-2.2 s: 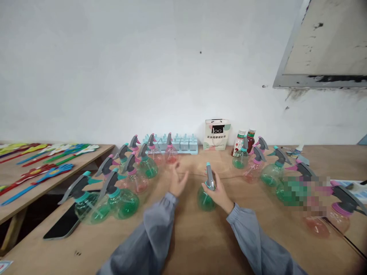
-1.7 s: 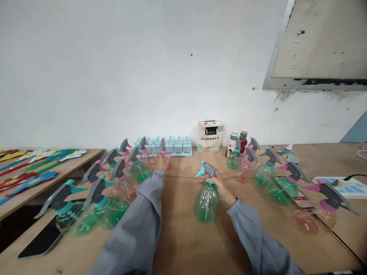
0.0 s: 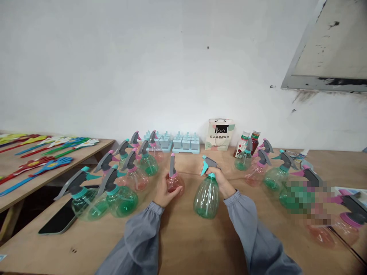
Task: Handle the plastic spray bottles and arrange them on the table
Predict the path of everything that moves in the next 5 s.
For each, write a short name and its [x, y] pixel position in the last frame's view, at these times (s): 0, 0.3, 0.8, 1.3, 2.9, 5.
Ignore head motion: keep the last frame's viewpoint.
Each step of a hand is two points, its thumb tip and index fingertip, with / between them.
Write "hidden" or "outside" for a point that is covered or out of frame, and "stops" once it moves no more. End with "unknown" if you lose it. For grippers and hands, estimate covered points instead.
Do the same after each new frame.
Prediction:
green spray bottle: [207, 192] [207, 193] [205, 191] [200, 189] [277, 190] [272, 191]
pink spray bottle: [174, 179] [174, 179] [174, 178] [174, 179] [174, 180] [195, 193]
left hand: [179, 186]/[171, 173] [180, 186]/[171, 172] [180, 186]/[171, 172] [180, 186]/[171, 172] [180, 186]/[171, 172] [164, 191]/[157, 181]
right hand: [206, 171]/[203, 171] [204, 172]/[201, 172] [205, 172]/[203, 173] [201, 170]/[200, 172] [269, 195]/[285, 186] [189, 184]/[189, 181]

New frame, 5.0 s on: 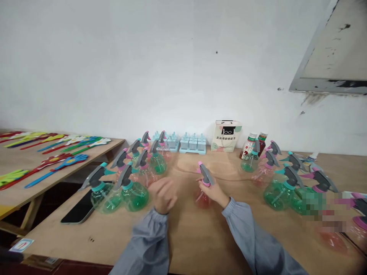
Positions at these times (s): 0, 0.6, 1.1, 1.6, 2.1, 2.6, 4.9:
pink spray bottle: [204, 191] [216, 190] [216, 190] [216, 194] [215, 193] [214, 192] hidden
green spray bottle: [134, 192] [158, 192] [186, 176] stops
left hand: [174, 188]/[168, 179] [163, 188]/[156, 176] [191, 175]/[186, 164] [188, 178]/[183, 169] [188, 178]/[183, 169] [188, 178]/[183, 169] [189, 178]/[183, 165]
right hand: [198, 182]/[197, 180] [211, 170]/[207, 168] [212, 170]/[208, 170] [212, 177]/[210, 174] stops

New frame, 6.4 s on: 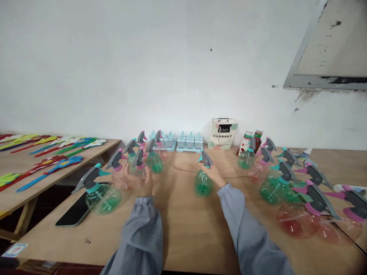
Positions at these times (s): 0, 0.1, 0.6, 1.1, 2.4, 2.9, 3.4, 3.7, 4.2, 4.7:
green spray bottle: [204, 180] [205, 179] [209, 183] [208, 185] [206, 184] [205, 184] [216, 172] [229, 166] [231, 160] [231, 156]
pink spray bottle: [140, 169] [140, 169] [164, 174] [172, 176] stops
left hand: [147, 166]/[129, 163] [148, 165]/[133, 160] [168, 170]/[165, 171] [174, 172]/[172, 169] stops
right hand: [200, 164]/[199, 159] [201, 164]/[200, 161] [206, 166]/[201, 162] [204, 167]/[198, 163] [205, 167]/[200, 163] [204, 166]/[200, 164] [216, 158]/[215, 158] [228, 156]/[229, 154] [224, 161]/[237, 161] [225, 160]/[237, 158]

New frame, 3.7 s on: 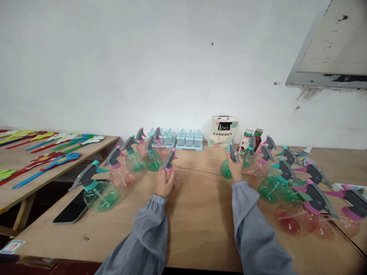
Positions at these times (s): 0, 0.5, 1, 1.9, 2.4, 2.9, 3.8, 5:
green spray bottle: [229, 164] [230, 159] [231, 155] [229, 152] stops
pink spray bottle: [171, 174] [171, 173] [171, 174] [197, 180] [205, 180] [209, 183] [211, 185] [209, 182]
green spray bottle: [153, 157] [153, 157] [153, 157] [153, 157] [154, 158] [174, 170] stops
left hand: [173, 170]/[171, 167] [174, 170]/[171, 168] [174, 170]/[172, 167] [187, 179]/[185, 168] [162, 158]/[150, 155] [178, 174]/[169, 167] stops
right hand: [228, 154]/[228, 153] [223, 159]/[236, 159] [224, 158]/[236, 157] [190, 173]/[191, 155] [205, 162]/[197, 157] [204, 164]/[201, 161] [206, 167]/[205, 165] [208, 164]/[207, 164]

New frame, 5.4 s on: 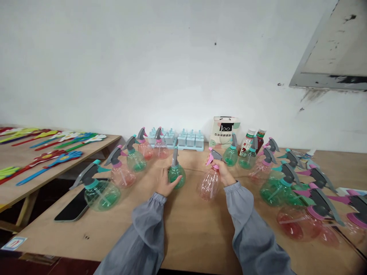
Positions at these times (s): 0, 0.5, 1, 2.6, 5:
pink spray bottle: [209, 181] [235, 167] hidden [237, 168] [240, 167]
green spray bottle: [176, 172] [177, 172] [177, 172] [176, 172] [214, 189]
right hand: [210, 163]/[210, 162] [237, 154]/[236, 150] unknown

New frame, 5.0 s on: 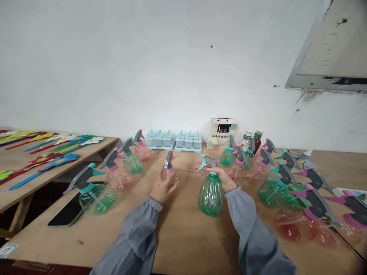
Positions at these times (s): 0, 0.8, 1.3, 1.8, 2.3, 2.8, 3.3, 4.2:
green spray bottle: [211, 191] [202, 187] [203, 194] [204, 194] [202, 193] [218, 187] [248, 190] [248, 190]
pink spray bottle: hidden [171, 174] [171, 175] [170, 175] [171, 175] [170, 174] [171, 174] [178, 179]
right hand: [206, 169]/[197, 165] [205, 169]/[204, 169] [205, 171]/[203, 170] [204, 173]/[201, 171] [202, 173]/[197, 170] [217, 166]/[214, 162] [245, 173]/[246, 173] [235, 214]/[254, 207]

